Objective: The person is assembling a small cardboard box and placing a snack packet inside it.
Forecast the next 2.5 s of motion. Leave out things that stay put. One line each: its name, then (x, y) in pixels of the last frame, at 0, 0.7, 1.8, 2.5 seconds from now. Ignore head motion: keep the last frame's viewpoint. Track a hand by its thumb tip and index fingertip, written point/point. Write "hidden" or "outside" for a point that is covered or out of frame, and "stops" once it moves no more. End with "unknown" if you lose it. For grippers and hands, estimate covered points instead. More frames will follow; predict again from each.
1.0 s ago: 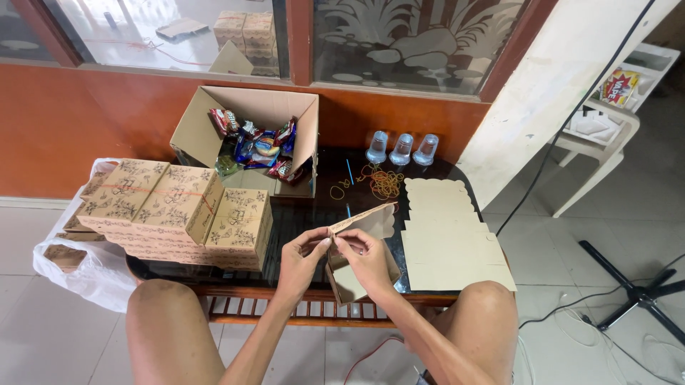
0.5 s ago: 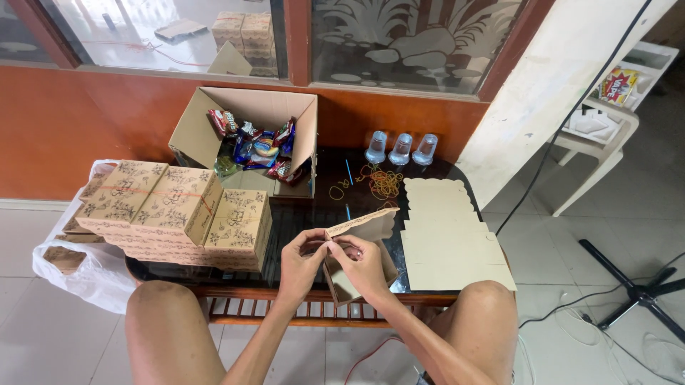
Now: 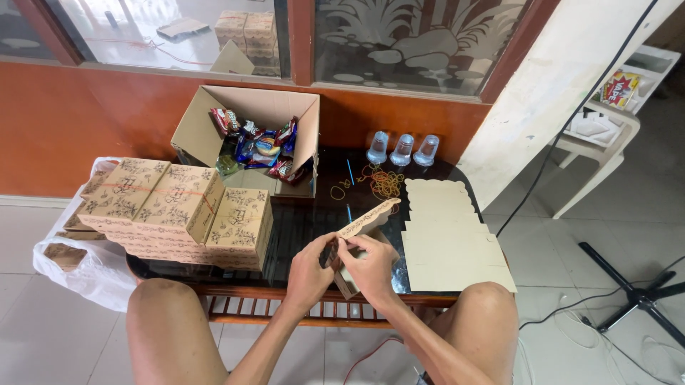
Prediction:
small printed cardboard box: (364, 248) (360, 250) (336, 240) (323, 248)
left hand: (342, 260)/(341, 234) (332, 253)/(330, 229) (330, 236)/(328, 234) (326, 238)/(331, 239)
right hand: (341, 239)/(340, 246) (331, 239)/(335, 244) (368, 222)/(362, 204) (343, 240)/(338, 223)

